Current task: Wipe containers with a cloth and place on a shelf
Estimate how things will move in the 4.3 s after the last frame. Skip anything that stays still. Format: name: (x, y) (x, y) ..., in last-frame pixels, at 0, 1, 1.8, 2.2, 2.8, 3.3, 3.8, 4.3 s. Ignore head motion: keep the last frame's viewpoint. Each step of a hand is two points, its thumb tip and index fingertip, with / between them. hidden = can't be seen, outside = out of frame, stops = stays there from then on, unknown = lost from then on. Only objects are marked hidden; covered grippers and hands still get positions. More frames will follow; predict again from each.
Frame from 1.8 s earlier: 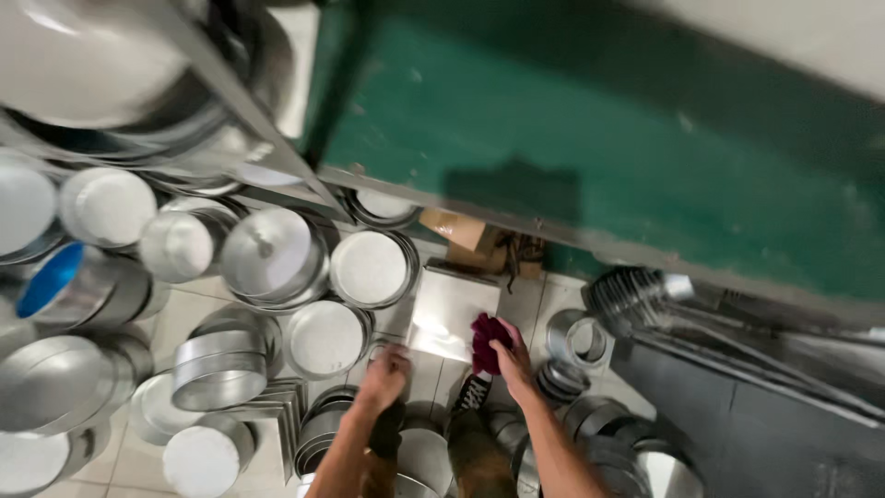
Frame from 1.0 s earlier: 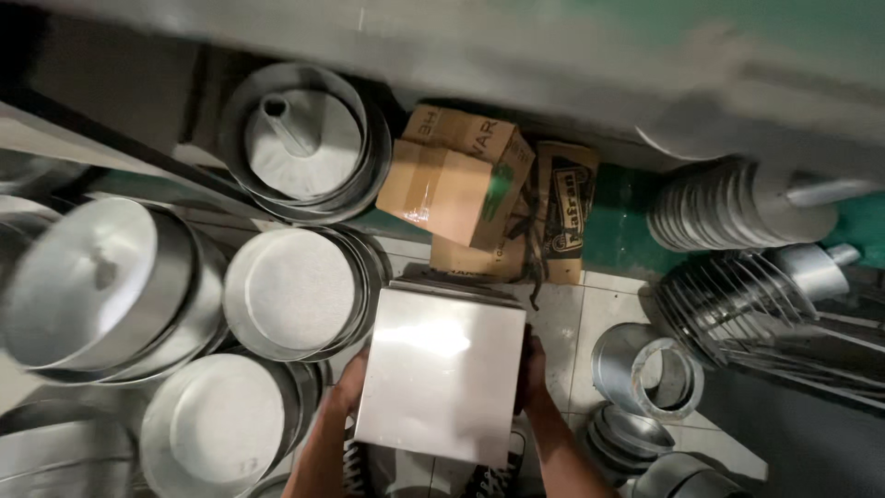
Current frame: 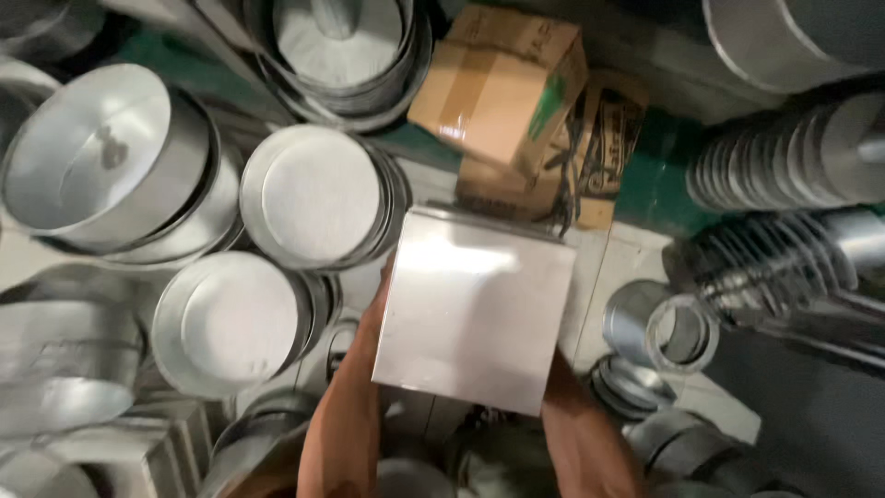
right hand: (534, 275)/(535, 293) outside unknown

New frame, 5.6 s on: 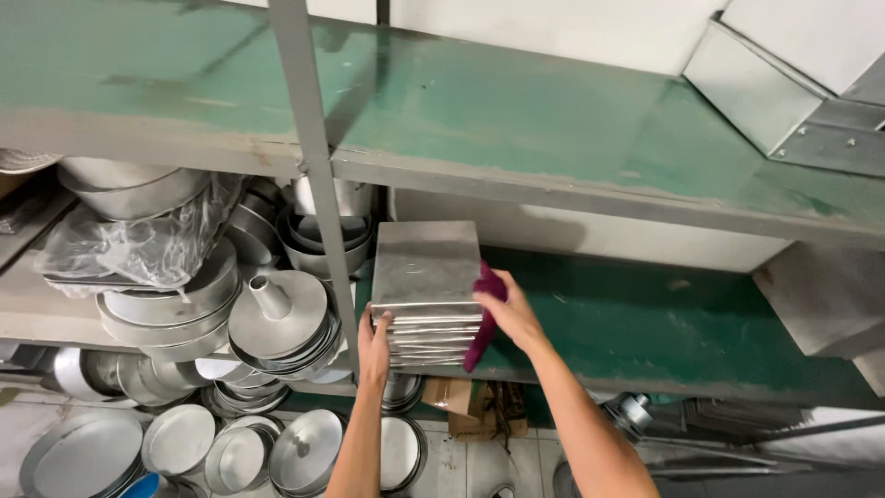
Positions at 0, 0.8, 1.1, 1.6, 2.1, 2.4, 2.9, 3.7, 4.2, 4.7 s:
maroon cloth: (485, 315) (477, 302) (474, 309) (470, 277) (470, 277) (470, 277) (470, 277) (487, 325) (491, 309) (486, 264)
square metal pan with blue inside: hidden hidden hidden hidden hidden hidden hidden (429, 260) (425, 254) (442, 218)
left hand: (392, 320)/(371, 312) (407, 318)/(382, 296) (403, 322)/(380, 299) (395, 328)/(373, 307) (394, 322)/(376, 308) (384, 323)/(373, 306) (385, 317)/(379, 302) (385, 324)/(379, 304) (385, 323)/(382, 304) (398, 322)/(399, 299)
right hand: (473, 304)/(486, 283) (448, 329)/(477, 294) (445, 326)/(473, 294) (412, 282)/(405, 262) (411, 330)/(369, 309) (387, 328)/(374, 314) (383, 319)/(378, 313) (462, 289)/(476, 291) (474, 269)/(483, 282) (504, 228)/(500, 226)

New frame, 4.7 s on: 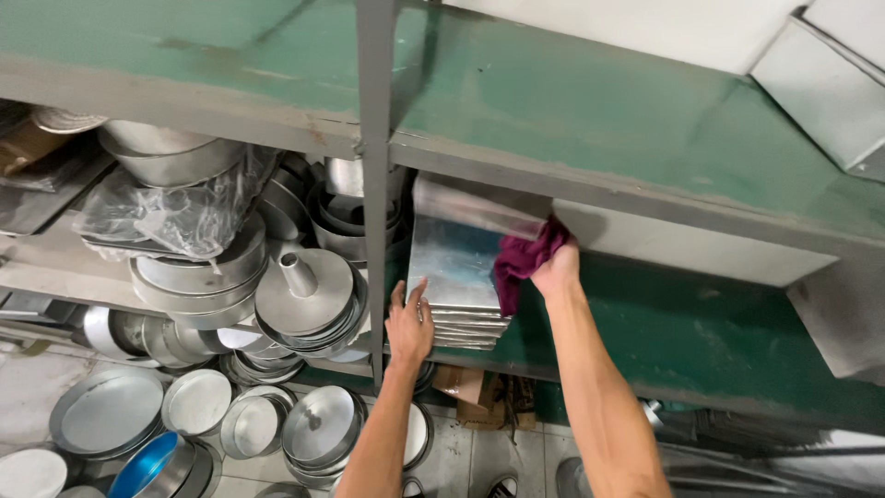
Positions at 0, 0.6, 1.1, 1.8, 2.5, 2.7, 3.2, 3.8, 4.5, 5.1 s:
maroon cloth: (523, 259) (624, 387) (609, 441) (688, 384) (617, 374) (617, 428) (576, 364) (580, 366) (570, 390) (593, 405)
square metal pan with blue inside: (481, 208) (635, 294) (610, 350) (649, 401) (653, 417) (592, 380) (595, 378) (599, 376) (574, 372) (605, 364)
left hand: (426, 309)/(428, 286) (481, 334)/(487, 308) (572, 359)/(550, 343) (630, 416)/(591, 348) (617, 421)/(591, 349) (567, 408)/(531, 345) (552, 342)/(532, 323) (558, 334)/(537, 319) (530, 333)/(514, 316) (555, 335)/(542, 317)
right hand: (545, 222)/(541, 220) (647, 359)/(645, 354) (637, 413)/(627, 409) (636, 385)/(629, 353) (600, 425)/(581, 372) (649, 467)/(623, 452) (561, 410)/(543, 385) (544, 398)/(537, 361) (577, 438)/(545, 431) (557, 461)/(558, 434)

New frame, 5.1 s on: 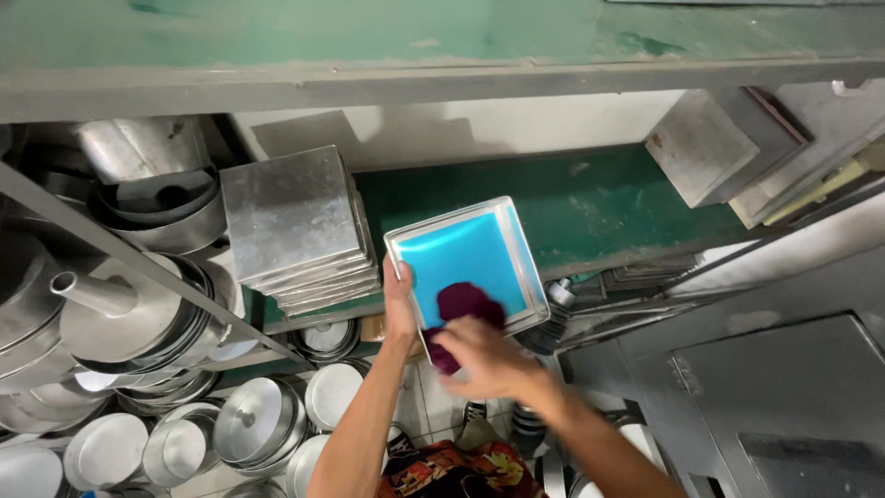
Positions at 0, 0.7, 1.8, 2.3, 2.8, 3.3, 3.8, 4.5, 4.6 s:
maroon cloth: (463, 318) (488, 287) (484, 235) (471, 267) (437, 295) (452, 280) (467, 288) (473, 216) (463, 227)
square metal pan with blue inside: (466, 275) (442, 280) (483, 295) (480, 298) (453, 283) (465, 280) (453, 279) (477, 281) (467, 287)
left hand: (404, 265)/(397, 249) (396, 281)/(364, 262) (434, 313)/(425, 267) (433, 298)/(424, 256) (363, 255)/(375, 251) (388, 259)/(401, 258) (375, 258)/(399, 263) (410, 276)/(406, 262) (397, 274)/(400, 268)
right hand: (440, 384)/(437, 358) (489, 325)/(493, 309) (487, 240)/(502, 228) (426, 269)/(428, 242) (410, 351)/(402, 333) (408, 296)/(410, 276) (442, 365)/(457, 339) (479, 238)/(484, 227) (477, 258)/(476, 241)

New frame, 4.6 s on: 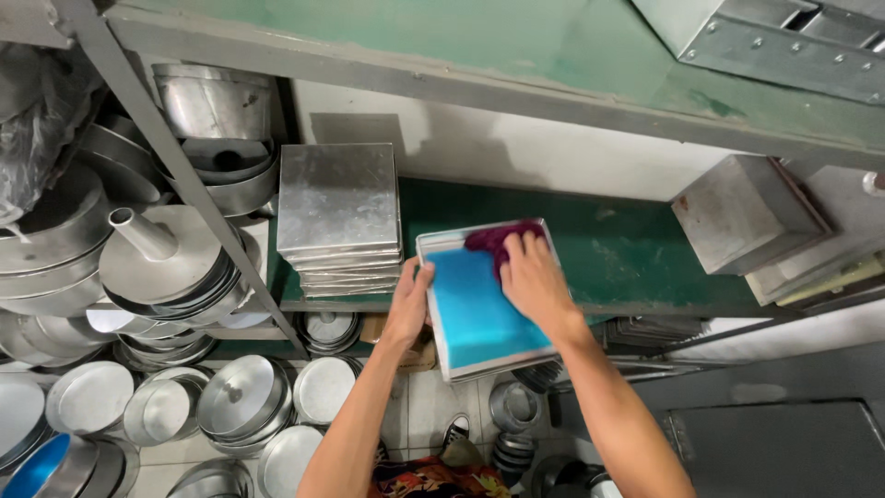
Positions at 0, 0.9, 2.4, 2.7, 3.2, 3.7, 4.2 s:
maroon cloth: (501, 241) hidden (487, 276) (490, 292) (513, 274) (517, 270) (478, 301)
square metal pan with blue inside: (494, 297) (497, 293) (481, 311) (470, 284) (458, 277) (472, 299) (479, 285)
left hand: (431, 270)/(432, 267) (427, 247)/(447, 259) (425, 262)/(447, 276) (410, 252)/(438, 268) (388, 256)/(410, 270) (408, 273)/(426, 281) (420, 262)/(443, 276)
right hand: (508, 272)/(511, 256) (582, 263)/(559, 268) (454, 291)/(458, 249) (449, 321)/(465, 280) (485, 289)/(494, 250) (486, 274)/(492, 238) (439, 327)/(435, 291)

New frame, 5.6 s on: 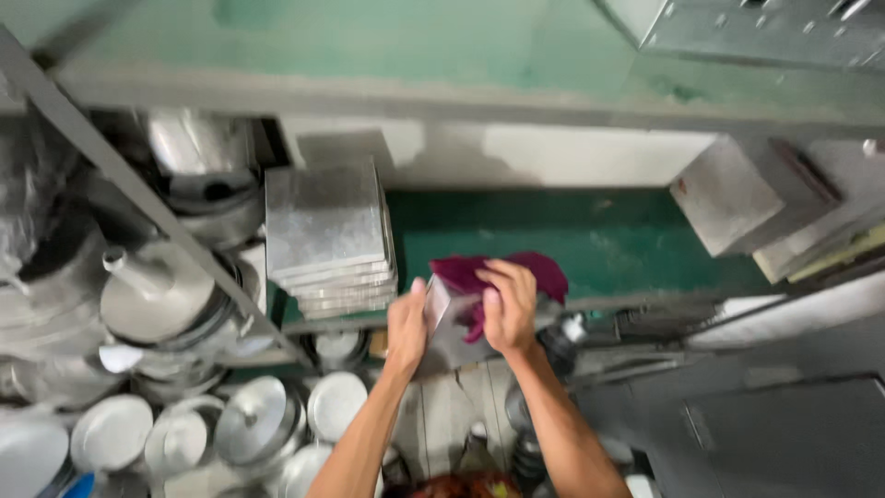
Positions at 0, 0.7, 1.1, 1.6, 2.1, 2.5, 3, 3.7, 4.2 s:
maroon cloth: (498, 281) (529, 278) (481, 290) (474, 294) (544, 288) (476, 277) (447, 303) (482, 290) (521, 291)
square metal pan with blue inside: (467, 321) (469, 317) (457, 322) (452, 329) (442, 306) (457, 326) (471, 317) (447, 325) (447, 323)
left hand: (420, 294)/(429, 330) (413, 298)/(413, 337) (418, 307)/(420, 339) (409, 315)/(416, 337) (380, 303)/(381, 334) (424, 303)/(419, 336) (426, 312)/(422, 346) (384, 311)/(396, 345) (361, 310)/(383, 342)
right hand: (493, 298)/(480, 278) (504, 295)/(489, 288) (464, 317)/(454, 306) (437, 330)/(429, 310) (591, 277)/(589, 268) (499, 270)/(495, 264) (461, 327)/(454, 305) (490, 291)/(490, 305) (543, 273)/(533, 267)

